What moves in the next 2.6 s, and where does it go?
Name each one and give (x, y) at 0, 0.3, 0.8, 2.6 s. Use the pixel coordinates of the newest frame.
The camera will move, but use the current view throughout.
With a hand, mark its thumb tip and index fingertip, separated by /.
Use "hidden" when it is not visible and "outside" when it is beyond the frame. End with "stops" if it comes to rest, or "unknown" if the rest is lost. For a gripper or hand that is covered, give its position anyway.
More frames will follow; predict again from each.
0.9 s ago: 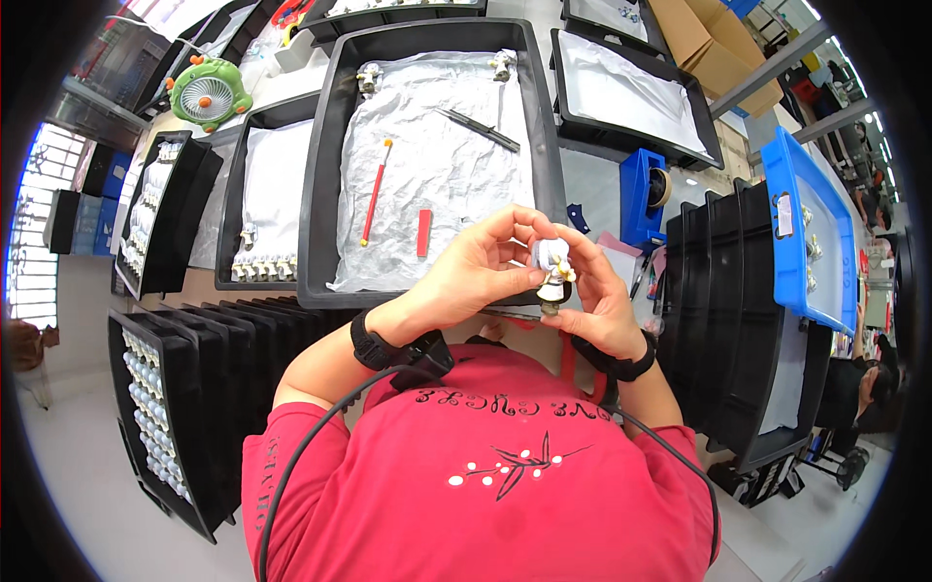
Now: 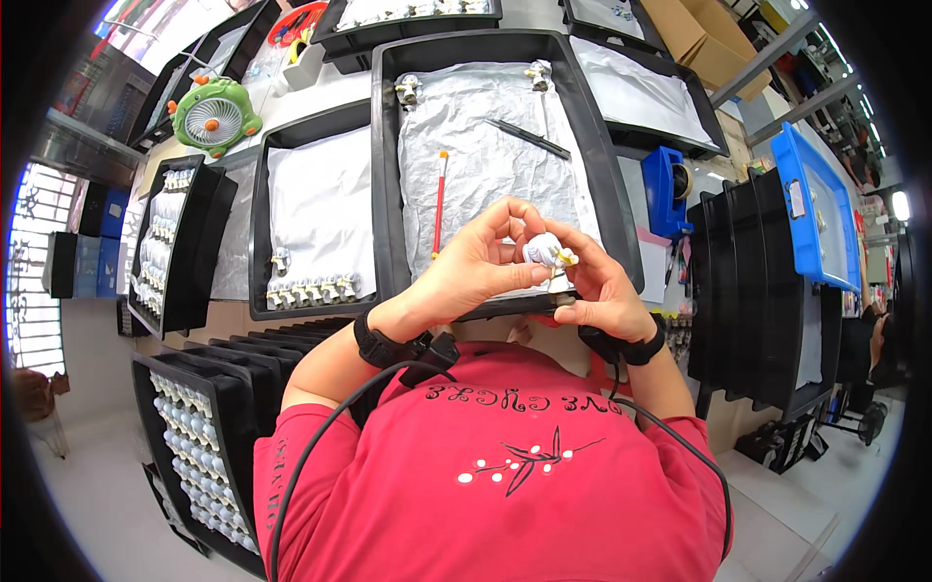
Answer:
small white and gold figurine: (550, 263) (556, 257) (829, 232) hidden
small white and gold figurine: (539, 74) (539, 74) (539, 74) (444, 164)
left hand: (548, 274)/(541, 232) (527, 272)/(532, 225) (440, 242)/(441, 217) (410, 173)/(418, 141)
right hand: (559, 318)/(546, 221) (567, 316)/(566, 223) (818, 251)/(836, 214) (440, 171)/(423, 133)

